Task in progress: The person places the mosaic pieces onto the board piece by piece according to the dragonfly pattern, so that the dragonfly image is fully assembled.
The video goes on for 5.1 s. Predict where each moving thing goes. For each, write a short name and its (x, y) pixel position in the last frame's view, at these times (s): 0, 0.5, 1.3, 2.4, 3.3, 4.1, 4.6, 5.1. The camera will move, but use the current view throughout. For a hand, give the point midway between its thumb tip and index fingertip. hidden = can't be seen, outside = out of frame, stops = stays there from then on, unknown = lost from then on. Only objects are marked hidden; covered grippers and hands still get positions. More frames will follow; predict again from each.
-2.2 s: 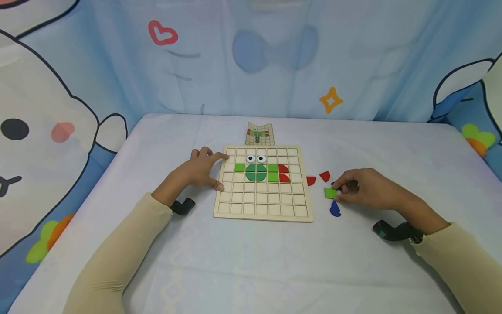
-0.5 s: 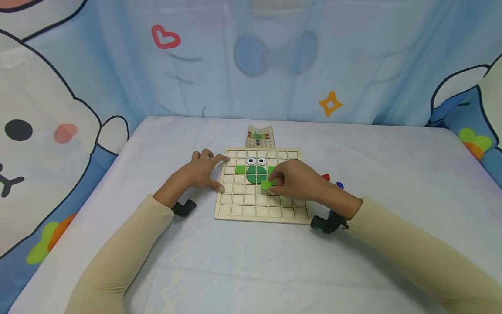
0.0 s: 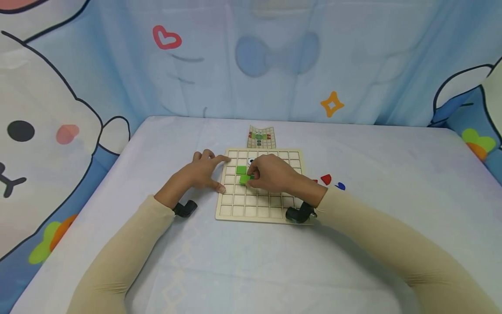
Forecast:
right hand: (261, 180) (258, 179) (256, 180) (285, 199) (328, 182) (333, 192) (327, 196) (326, 185)

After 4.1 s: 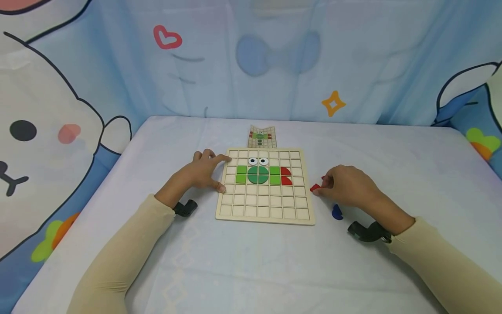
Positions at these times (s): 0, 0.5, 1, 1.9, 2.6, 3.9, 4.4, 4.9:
red quarter-circle tile: (315, 188) (313, 185) (313, 186) (314, 186) (311, 178) (232, 170) stops
right hand: (334, 192) (328, 196) (327, 185) (331, 187) (328, 182) (251, 172) stops

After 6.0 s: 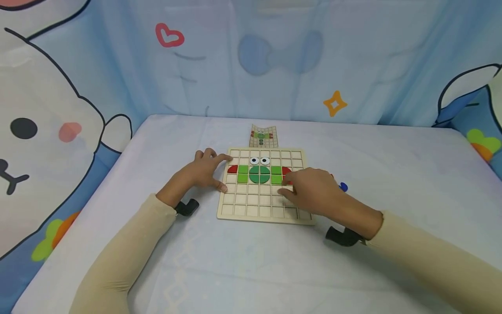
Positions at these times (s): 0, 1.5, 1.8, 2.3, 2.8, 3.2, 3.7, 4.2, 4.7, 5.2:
red quarter-circle tile: hidden (321, 177) (321, 177) (318, 176) (319, 177) (318, 178) (316, 179) (301, 172) (250, 175) (233, 179)
right hand: (295, 189) (340, 176) (338, 173) (330, 178) (333, 178) (335, 178) (333, 180) (319, 175) (270, 180) (256, 181)

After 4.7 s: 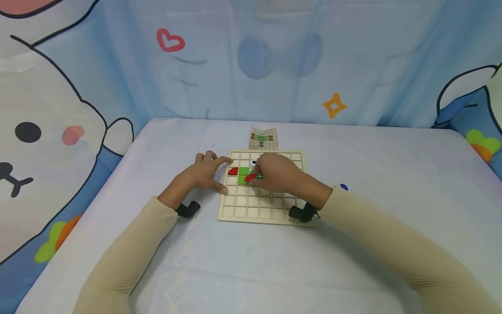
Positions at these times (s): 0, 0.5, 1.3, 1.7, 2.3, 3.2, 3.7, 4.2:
red quarter-circle tile: (250, 177) (233, 180) stops
right hand: (270, 181) (256, 183) (253, 184) (287, 199) (347, 187) (348, 190) stops

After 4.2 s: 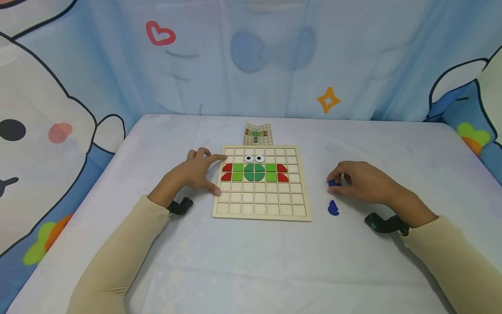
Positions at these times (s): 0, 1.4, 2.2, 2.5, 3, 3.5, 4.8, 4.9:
blue semicircle tile: (332, 183) (262, 185) (257, 185) stops
right hand: (342, 186) (273, 188) (269, 188) (269, 188) (271, 187) (317, 184) (345, 184) (345, 184)

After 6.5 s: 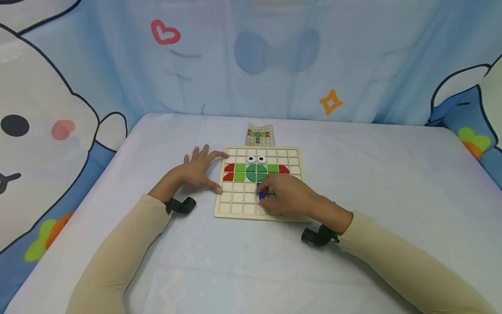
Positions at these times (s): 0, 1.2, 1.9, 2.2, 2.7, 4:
right hand: (272, 197) (270, 197) (289, 195) (324, 202) (347, 204) (346, 207)

